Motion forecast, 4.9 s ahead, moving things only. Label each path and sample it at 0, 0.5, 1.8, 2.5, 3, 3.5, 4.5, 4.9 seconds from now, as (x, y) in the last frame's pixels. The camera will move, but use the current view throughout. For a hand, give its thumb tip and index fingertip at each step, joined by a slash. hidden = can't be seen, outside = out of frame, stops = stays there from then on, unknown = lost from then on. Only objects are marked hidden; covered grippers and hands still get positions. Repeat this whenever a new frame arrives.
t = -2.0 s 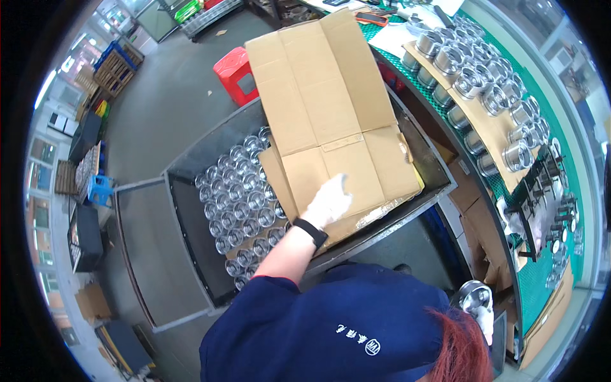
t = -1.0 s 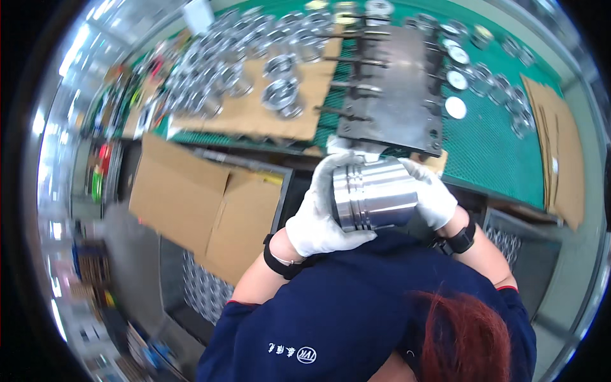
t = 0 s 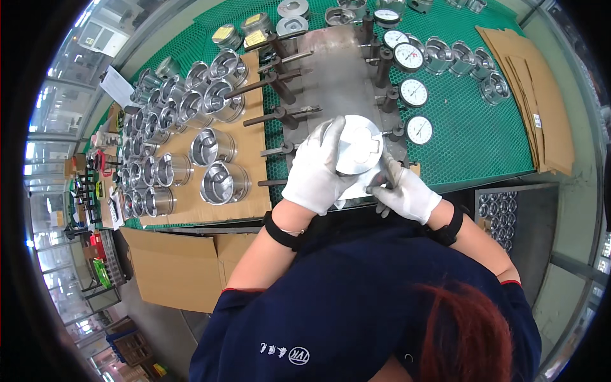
machined metal piston: (355, 145) (357, 132) (488, 92) (476, 82) stops
machined metal piston: (224, 182) (224, 182) (224, 182) (224, 183) (340, 169) (356, 142) (382, 165) (482, 100)
left hand: (362, 173)/(339, 120) (361, 159)/(343, 104) (523, 222)/(489, 237) (230, 173)/(221, 176) (306, 190)/(311, 170) (359, 168)/(344, 116) (358, 166)/(355, 133) (230, 146)/(206, 133)
right hand: (375, 191)/(377, 150) (374, 184)/(384, 143) (488, 97)/(483, 96) (479, 107)/(476, 89) (352, 200)/(355, 120) (376, 182)/(380, 130) (398, 174)/(397, 129) (490, 118)/(484, 100)

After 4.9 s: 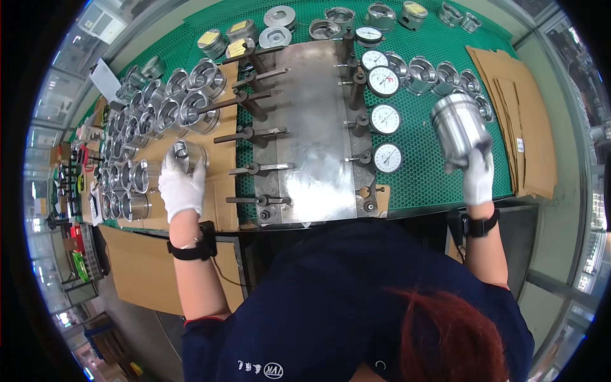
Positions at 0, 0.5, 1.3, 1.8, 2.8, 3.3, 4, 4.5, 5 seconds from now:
machined metal piston: (461, 127) (434, 101) stops
machined metal piston: (188, 158) (195, 177) (316, 180) (324, 159) (463, 171) (410, 108) (406, 100) stops
machined metal piston: (146, 177) (146, 177) (146, 177) (146, 177) (146, 177) (156, 176) (287, 202) (316, 176) (319, 158)
left hand: (202, 160)/(180, 144) (203, 166)/(186, 171) (302, 204)/(292, 160) (327, 186)/(315, 131) (204, 151)/(178, 131) (161, 172)/(151, 170) (249, 198)/(267, 177) (322, 196)/(310, 146) (324, 186)/(312, 130)
right hand: (467, 146)/(463, 126) (440, 111)/(431, 110) (325, 209)/(322, 144) (341, 213)/(351, 171) (472, 171)/(461, 148) (410, 111)/(404, 115) (322, 234)/(324, 144) (336, 199)/(337, 142) (340, 211)/(350, 169)

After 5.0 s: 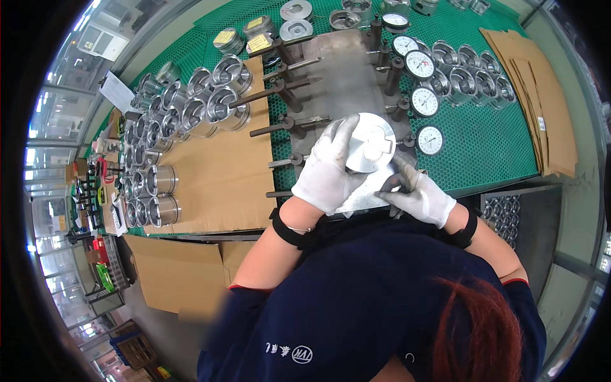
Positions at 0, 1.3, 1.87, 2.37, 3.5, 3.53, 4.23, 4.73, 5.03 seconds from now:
machined metal piston: (368, 143) (417, 174) (510, 132) (509, 125) (514, 122) stops
machined metal piston: (163, 210) (163, 210) (163, 213) (186, 214) (368, 166) (368, 164) (370, 143) (503, 144) (520, 157)
machined metal piston: (160, 180) (160, 180) (158, 183) (180, 184) (197, 182) stops
left hand: (368, 174)/(355, 117) (344, 170)/(336, 137) (160, 199)/(153, 192) (181, 198)/(176, 196) (372, 187)/(352, 135) (372, 186)/(350, 134) (370, 166)/(356, 116) (235, 159)/(218, 137) (207, 196)/(191, 185)
right hand: (385, 197)/(389, 155) (444, 173)/(431, 143) (510, 137)/(504, 138) (515, 128)/(507, 132) (384, 193)/(388, 135) (389, 195)/(394, 136) (383, 198)/(391, 157) (510, 160)/(505, 147) (520, 160)/(516, 161)

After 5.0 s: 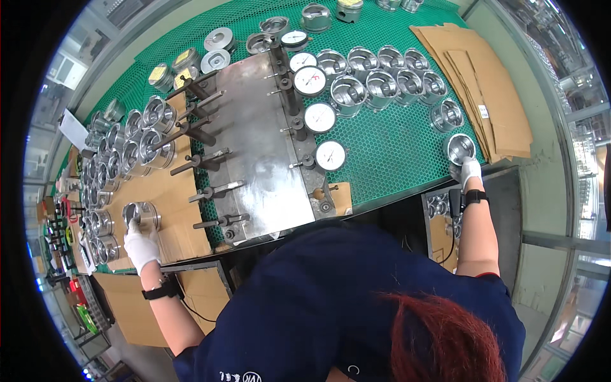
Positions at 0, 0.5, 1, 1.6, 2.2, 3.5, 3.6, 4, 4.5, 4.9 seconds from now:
machined metal piston: (141, 218) (158, 234) (256, 196) (257, 177) (254, 171) (413, 154) hidden hidden hidden hidden
bunch of four metal pistons: hidden hidden hidden hidden hidden hidden hidden outside (285, 381) (291, 374)
bunch of four metal pistons: hidden hidden hidden hidden hidden hidden hidden (270, 373) (271, 365) (275, 351)
left hand: (152, 230)/(137, 221) (136, 224)/(143, 220) (241, 215)/(230, 182) (283, 199)/(257, 148) (275, 193)/(253, 148) (281, 360)/(277, 359) (290, 371)/(287, 371) outside (289, 381)/(285, 378) (295, 372)/(289, 367)
right hand: (462, 153)/(458, 155) (439, 135)/(442, 120) (281, 223)/(257, 159) (298, 217)/(305, 172) (296, 218)/(304, 172) (411, 134)/(406, 127) (376, 164)/(367, 154) (252, 361)/(244, 354) (275, 370)/(265, 364) (283, 359)/(273, 355)

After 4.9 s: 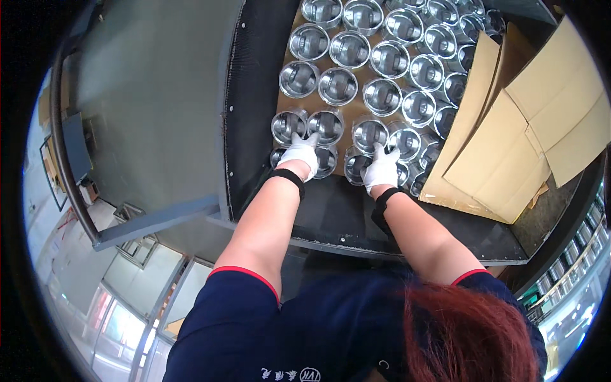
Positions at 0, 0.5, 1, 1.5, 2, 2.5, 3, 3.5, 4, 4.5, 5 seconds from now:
bunch of four metal pistons: (305, 143) (305, 142) (305, 140) (326, 151) (502, 217) (583, 265) (583, 275) stops
bunch of four metal pistons: (384, 153) (383, 158) (411, 191) (515, 265) (556, 285) (559, 299) stops
machined metal piston: hidden hidden hidden hidden hidden (547, 298) (546, 299) (549, 298) (528, 350) (509, 353) (508, 348)
left hand: (311, 158)/(315, 135) (313, 138)/(297, 132) (311, 147)/(300, 134) (328, 157)/(329, 131) (496, 225)/(504, 206) (581, 269)/(583, 262) (573, 279)/(580, 274) (541, 307)/(544, 300) (534, 355)/(536, 346) (506, 356)/(507, 349) (510, 341)/(516, 337)
right hand: (368, 167)/(377, 145) (378, 167)/(378, 153) (415, 209)/(426, 184) (516, 293)/(530, 275) (554, 301)/(563, 292) (553, 315)/(562, 310) (462, 359)/(465, 357) (491, 348)/(498, 345) (491, 347)/(499, 342) (490, 343)/(503, 332) (499, 343)/(511, 349)

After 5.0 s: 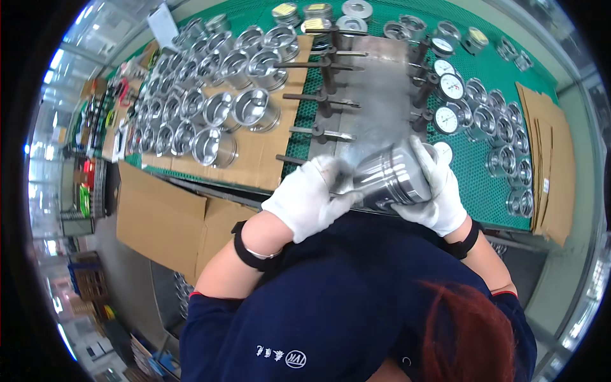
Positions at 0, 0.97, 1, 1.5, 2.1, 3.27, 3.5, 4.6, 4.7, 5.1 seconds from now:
machined metal piston: (391, 177) (387, 139) (387, 139) (387, 138) (446, 200) (482, 150) stops
machined metal piston: (215, 148) (215, 148) (215, 148) (215, 148) (215, 148) (358, 175) (376, 164) (382, 141) (382, 141) (407, 193)
left hand: (351, 201)/(357, 163) (378, 166)/(387, 112) (378, 166)/(386, 112) (380, 165)/(384, 110) (350, 163)/(355, 129) (328, 171)/(331, 152) (358, 178)/(368, 132) (376, 167)/(382, 108) (376, 166)/(382, 107) (374, 174)/(378, 146)
right hand: (393, 203)/(411, 134) (382, 192)/(404, 159) (382, 192)/(404, 159) (380, 188)/(402, 159) (461, 197)/(466, 166) (362, 207)/(392, 128) (375, 188)/(389, 128) (379, 195)/(398, 165) (379, 195)/(398, 165) (424, 199)/(438, 160)

